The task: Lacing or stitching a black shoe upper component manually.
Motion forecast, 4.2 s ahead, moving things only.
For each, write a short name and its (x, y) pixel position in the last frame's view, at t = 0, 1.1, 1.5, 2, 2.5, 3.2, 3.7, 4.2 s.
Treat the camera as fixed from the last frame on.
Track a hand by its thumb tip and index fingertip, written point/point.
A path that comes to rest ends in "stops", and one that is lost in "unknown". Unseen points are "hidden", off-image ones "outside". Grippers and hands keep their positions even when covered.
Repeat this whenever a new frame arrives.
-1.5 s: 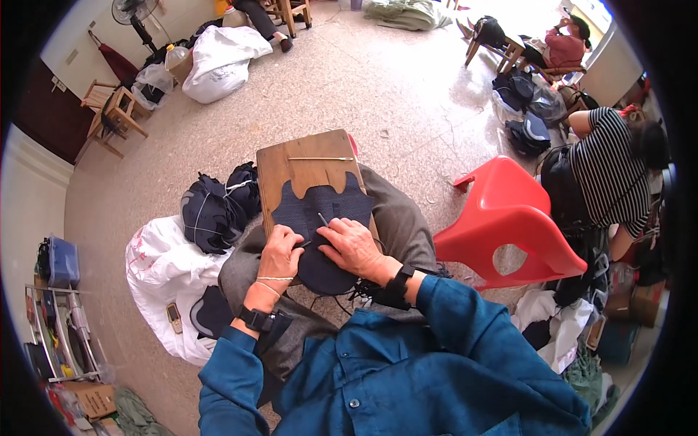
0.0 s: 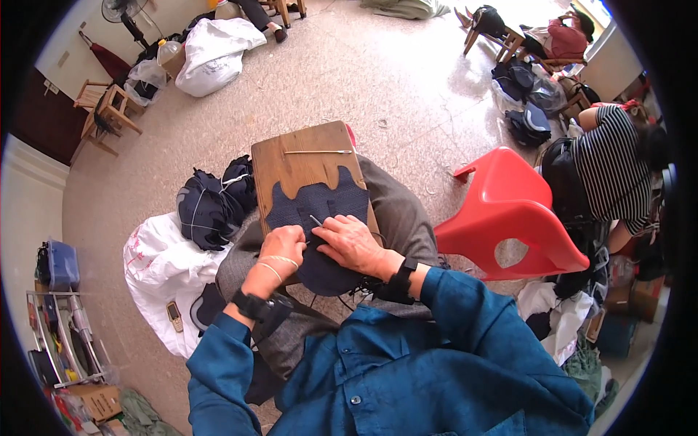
black shoelace with clear tips: (312, 231) (315, 239) (315, 237) (311, 237) (310, 237) (313, 234) (338, 230) (322, 224)
left hand: (303, 246)/(301, 245) (303, 248)/(299, 248) (306, 246)/(302, 243) (306, 249)/(299, 249) (309, 246)/(303, 246) (310, 241)/(308, 240) (307, 240)/(308, 240) (325, 229)/(322, 223)
right hand: (323, 250)/(318, 232) (327, 249)/(321, 226) (328, 239)/(323, 226) (323, 242)/(324, 230) (323, 238)/(323, 231) (327, 238)/(326, 230) (370, 221)/(372, 215) (331, 230)/(335, 224)

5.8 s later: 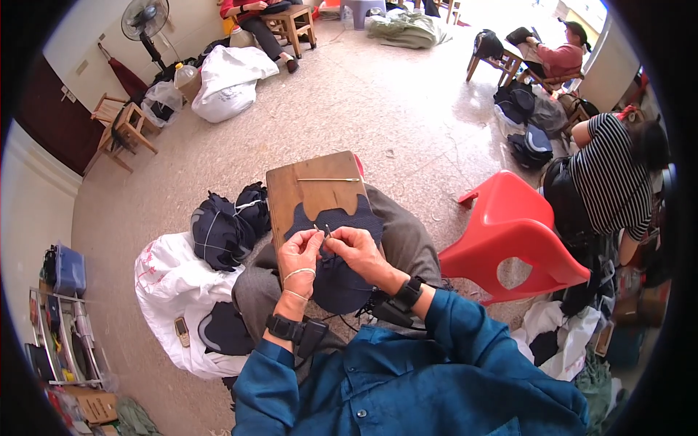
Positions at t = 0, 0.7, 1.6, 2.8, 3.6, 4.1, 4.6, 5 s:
black shoelace with clear tips: (324, 239) (333, 239) (325, 243) (340, 249) (359, 181) (346, 222) (338, 219) (346, 226)
left hand: (320, 232)/(322, 231) (319, 255)/(318, 252) (324, 238)/(327, 234) (350, 303)/(347, 276) (355, 308)/(353, 276) (336, 279)/(331, 265) (324, 236)/(319, 229) (333, 261)/(332, 251)
right hand: (327, 239)/(326, 245) (335, 233)/(332, 244) (329, 244)/(328, 253) (339, 225)/(336, 237) (364, 84)/(362, 95) (340, 193)/(337, 208) (336, 195)/(330, 205) (348, 216)/(345, 225)

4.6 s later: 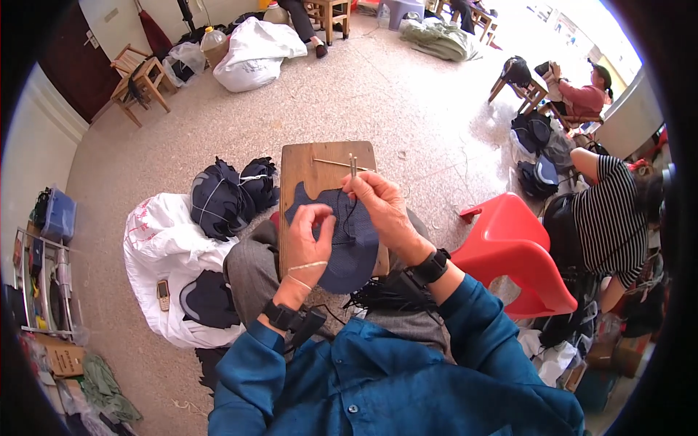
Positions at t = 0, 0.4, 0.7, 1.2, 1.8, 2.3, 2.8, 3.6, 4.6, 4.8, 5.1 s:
black shoelace with clear tips: (351, 204) (354, 214) (342, 222) (342, 244) (351, 213) (339, 208) (315, 235) (345, 211) (317, 231) (317, 233) (310, 229)
left hand: (332, 219)/(329, 210) (334, 247)/(336, 236) (322, 247)/(323, 233) (322, 250)/(322, 233) (333, 240)/(329, 218) (337, 209)/(346, 207) (302, 211)/(305, 213) (350, 196)/(358, 196) (314, 206)/(322, 208) (313, 206)/(321, 207) (302, 205)/(313, 207)
right hand: (354, 179)/(345, 188) (358, 204)/(354, 212) (336, 245)/(341, 245) (346, 255)/(351, 263) (347, 187)/(343, 191) (348, 202)/(338, 200) (346, 256)/(353, 225) (347, 252)/(348, 238) (334, 259)/(334, 254) (339, 263)/(337, 257) (359, 235)/(355, 228)

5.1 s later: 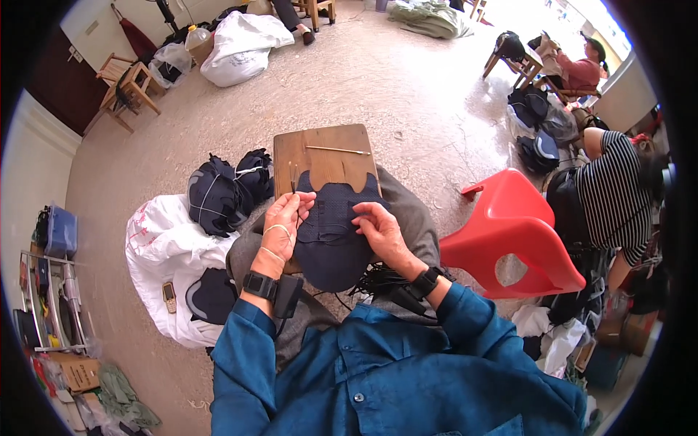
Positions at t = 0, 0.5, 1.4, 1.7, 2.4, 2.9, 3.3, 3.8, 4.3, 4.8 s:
dark navy shoe upper: (335, 230) (332, 231) (331, 240) (334, 243) (330, 243) (332, 240) (334, 241) (331, 247) (333, 241) (336, 242)
black shoelace with clear tips: (308, 218) (310, 228) (308, 235) (310, 234) (303, 233) (300, 232) (299, 229) (303, 229) (298, 231) (314, 220)
left hand: (298, 194)/(309, 195) (273, 191)/(285, 190) (290, 216)/(300, 216) (293, 214)/(303, 217) (288, 215)/(298, 218) (292, 217)/(302, 219) (294, 217)/(304, 218) (296, 218)/(308, 222) (269, 204)/(284, 203) (309, 200)/(323, 200)
right hand: (358, 220)/(354, 214) (355, 240)/(353, 232) (342, 241)/(341, 238) (336, 238)/(336, 228) (342, 252)/(341, 242) (340, 246)/(339, 241) (343, 248)/(337, 239) (342, 238)/(332, 226) (352, 228)/(339, 220) (342, 247)/(332, 226)

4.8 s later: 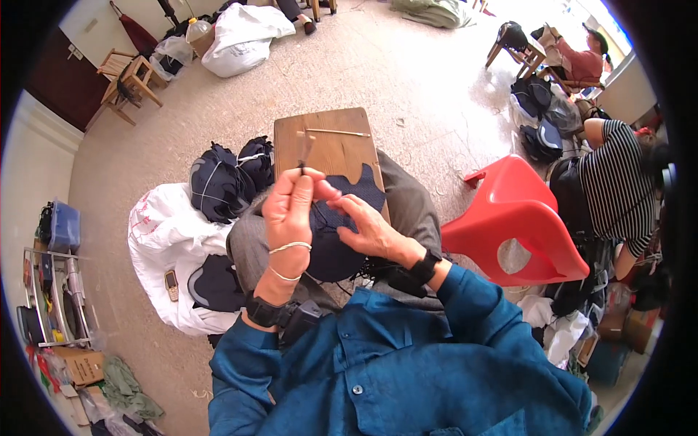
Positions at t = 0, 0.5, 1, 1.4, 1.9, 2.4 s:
black shoelace with clear tips: (311, 196) (329, 201) (331, 172) (330, 165) (330, 175) (326, 178)
left hand: (305, 176)/(320, 176) (339, 233)/(312, 202) (344, 237)/(309, 204) (345, 235)/(310, 203) (336, 202)/(340, 194) (328, 178)/(334, 175)
right hand: (342, 229)/(332, 208) (329, 187)/(324, 196) (331, 144)/(321, 157) (330, 134)/(316, 140) (326, 148)/(310, 148) (346, 197)/(334, 187)

